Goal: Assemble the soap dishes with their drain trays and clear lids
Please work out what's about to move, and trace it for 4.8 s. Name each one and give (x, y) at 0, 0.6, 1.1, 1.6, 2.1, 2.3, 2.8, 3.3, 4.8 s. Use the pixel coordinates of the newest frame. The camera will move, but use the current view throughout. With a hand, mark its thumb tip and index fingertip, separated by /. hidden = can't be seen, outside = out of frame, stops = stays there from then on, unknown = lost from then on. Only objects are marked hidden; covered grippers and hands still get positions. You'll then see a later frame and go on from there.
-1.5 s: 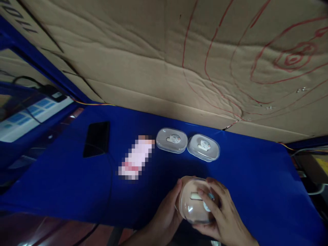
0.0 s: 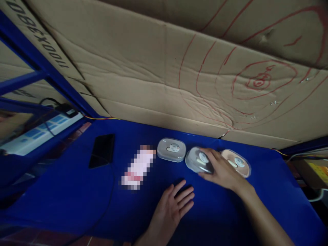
clear lid with sticker: (172, 148) (172, 148) (172, 148) (172, 148) (168, 146) (168, 163) (173, 147) (175, 145) (175, 145)
clear lid with sticker: (237, 162) (237, 162) (237, 162) (237, 162) (237, 162) (237, 162) (237, 162) (237, 162) (240, 184)
gray drain tray: (171, 150) (171, 150) (171, 150) (171, 150) (167, 148) (167, 166) (159, 191) (158, 182) (168, 167)
gray drain tray: (199, 161) (186, 196) (194, 199) (201, 179) (202, 182) stops
peach drain tray: (236, 164) (236, 164) (236, 164) (236, 164) (236, 164) (236, 164) (236, 164) (236, 164) (211, 210)
cream soap dish base: hidden hidden hidden hidden hidden hidden (159, 190) (149, 206) (157, 204)
cream soap dish base: hidden (185, 195) (195, 199) (184, 212) (186, 216) stops
left hand: (172, 184)/(187, 181) (167, 186)/(181, 182) (175, 185)/(193, 185) (174, 205)/(168, 185) (168, 200)/(163, 180) (143, 182)/(159, 171) (136, 187)/(150, 173) (127, 201)/(143, 185) (189, 187)/(207, 183)
right hand: (199, 176)/(198, 151) (197, 173)/(198, 149) (196, 228)/(191, 189) (201, 195)/(199, 173) (170, 160)/(167, 137) (169, 184)/(165, 150) (170, 161)/(170, 138) (159, 201)/(156, 167) (226, 203)/(236, 163)

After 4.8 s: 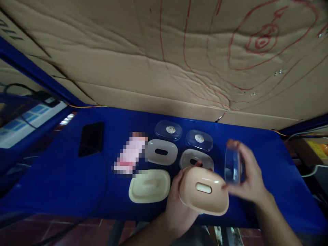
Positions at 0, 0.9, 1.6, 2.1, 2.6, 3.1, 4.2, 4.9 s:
clear lid with sticker: (169, 131) (169, 131) (169, 131) (169, 131) (169, 131) (169, 131) (169, 131) (165, 152)
clear lid with sticker: (233, 165) (229, 147) stops
gray drain tray: (161, 152) (161, 152) (161, 152) (161, 152) (161, 152) (161, 152) (154, 177) (158, 169)
peach drain tray: (204, 190) (199, 190) (230, 168) stops
cream soap dish base: (150, 187) (150, 187) (150, 187) (150, 187) (149, 190) (137, 197) (150, 177) (152, 169)
cream soap dish base: (174, 198) (174, 198) (174, 198) (174, 198) (180, 201) (149, 211) stops
cream soap dish base: (203, 188) (181, 192) (189, 216) (226, 204) (221, 209) stops
left hand: (181, 170)/(199, 166) (179, 168)/(198, 165) (184, 184)/(204, 182) (124, 207)/(127, 196) (138, 206)/(140, 197) unknown
right hand: (218, 183)/(230, 144) (204, 215)/(204, 178) (202, 222)/(197, 193) (229, 213)/(223, 194) (184, 215)/(178, 197) (150, 214)/(147, 179) (157, 202)/(146, 190) (168, 167)/(166, 141)

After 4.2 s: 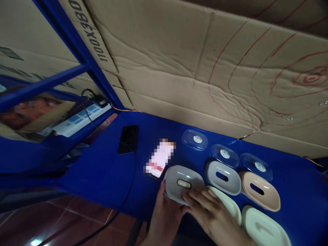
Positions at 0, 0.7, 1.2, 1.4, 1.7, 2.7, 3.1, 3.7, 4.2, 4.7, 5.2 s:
clear lid with sticker: (195, 139) (195, 162) (190, 179) (189, 177) (186, 174) (195, 137) stops
clear lid with sticker: (224, 155) (224, 155) (224, 155) (224, 155) (224, 155) (224, 155) (224, 155) (224, 155) (224, 155) (224, 155) (214, 169)
gray drain tray: (184, 184) (187, 178) (188, 182) (188, 179) (185, 176) (194, 139) stops
gray drain tray: (222, 178) (222, 178) (222, 178) (222, 178) (222, 178) (222, 178) (222, 178) (218, 179) (202, 203) (193, 201) (200, 193)
cream soap dish base: (184, 184) (187, 177) hidden hidden hidden hidden hidden hidden hidden hidden hidden
cream soap dish base: (227, 205) (227, 205) (227, 205) (227, 205) (227, 205) (218, 203) (202, 205) (202, 216) (203, 213) (197, 204) (204, 194)
left hand: (166, 182)/(182, 176) (168, 173)/(181, 164) (169, 177)/(186, 169) (173, 177)/(185, 168) unknown
right hand: (192, 211)/(182, 196) (201, 177)/(201, 151) (199, 200)/(197, 172) (196, 196)/(194, 168) (190, 194)/(191, 163) (215, 223)/(209, 208) (206, 208)/(203, 188) (215, 199)/(212, 182) (205, 231)/(197, 210) (240, 194)/(236, 179) (216, 178)/(211, 162)

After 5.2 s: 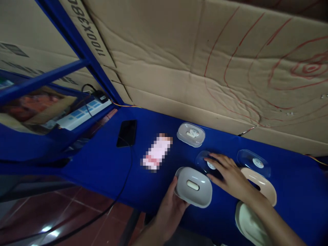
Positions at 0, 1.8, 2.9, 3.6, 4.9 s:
clear lid with sticker: (210, 164) (216, 148) stops
clear lid with sticker: (254, 163) (254, 163) (254, 163) (227, 190) (257, 171)
gray drain tray: (193, 187) (215, 150) stops
peach drain tray: (259, 186) (259, 186) (207, 185) (207, 184) (253, 171)
cream soap dish base: (251, 224) hidden (211, 182) (211, 178) hidden
left hand: (176, 177)/(185, 174) (180, 173)/(193, 168) (186, 175)/(205, 171) (187, 173)/(200, 166) (187, 172)/(195, 163)

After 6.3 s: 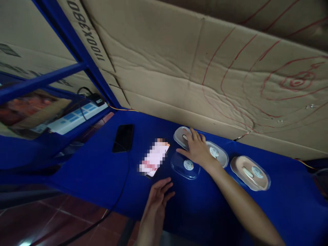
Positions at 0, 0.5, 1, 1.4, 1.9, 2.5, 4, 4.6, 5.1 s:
clear lid with sticker: (185, 165) (185, 165) (185, 165) (185, 165) (185, 165) (189, 142) stops
clear lid with sticker: (216, 153) (216, 153) (216, 153) (216, 153) (223, 151) (225, 148) (225, 148) (220, 151) (213, 150)
gray drain tray: (184, 137) (168, 181) (174, 187) (170, 182) (183, 162) stops
gray drain tray: (217, 156) (217, 156) (217, 156) (217, 156) (223, 153) (225, 150) (223, 194) (222, 172) (222, 172)
cream soap dish base: (183, 148) (171, 181) (140, 221) (160, 223) (174, 206) (177, 189) (174, 188) stops
cream soap dish base: hidden hidden hidden hidden hidden hidden (213, 206) (219, 206) (238, 214)
left hand: (160, 188)/(165, 182) (149, 176)/(166, 170) (116, 208)/(136, 192) (150, 214)/(142, 200) (170, 202)/(174, 193) (184, 193)/(183, 175) (194, 212)/(197, 181) (209, 215)/(197, 184) (215, 213)/(221, 204)
right hand: (178, 149)/(183, 133) (167, 195)/(171, 162) (171, 201)/(177, 178) (171, 194)/(172, 174) (198, 161)/(198, 146) (208, 152)/(194, 145) (225, 211)/(224, 179) (222, 168)/(221, 153) (211, 167)/(212, 151)

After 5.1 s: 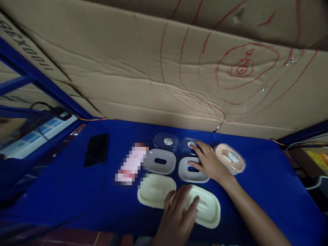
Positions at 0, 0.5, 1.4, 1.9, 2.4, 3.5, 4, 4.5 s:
clear lid with sticker: (231, 158) (226, 155) (208, 193) (225, 154) stops
peach drain tray: (230, 159) (224, 156) (195, 189) (190, 197) (224, 194) (228, 173) stops
cream soap dish base: (156, 191) (156, 191) (156, 191) (156, 191) (156, 191) (157, 191) (137, 226) hidden
cream soap dish base: (201, 206) (194, 197) (184, 198) stops
cream soap dish base: hidden hidden (199, 190) (189, 199) (204, 209) (226, 204) (228, 207) (228, 207)
left hand: (193, 208)/(199, 197) (196, 215)/(200, 199) (193, 198)/(206, 180) (170, 194)/(188, 182) (201, 234)/(195, 177) (158, 216)/(167, 199) unknown
right hand: (189, 162)/(190, 146) (220, 166)/(225, 150) (207, 217)/(206, 184) (224, 160)/(224, 149) (228, 224)/(217, 185) (219, 213)/(214, 193) (143, 245)/(141, 236) (162, 172)/(159, 165)

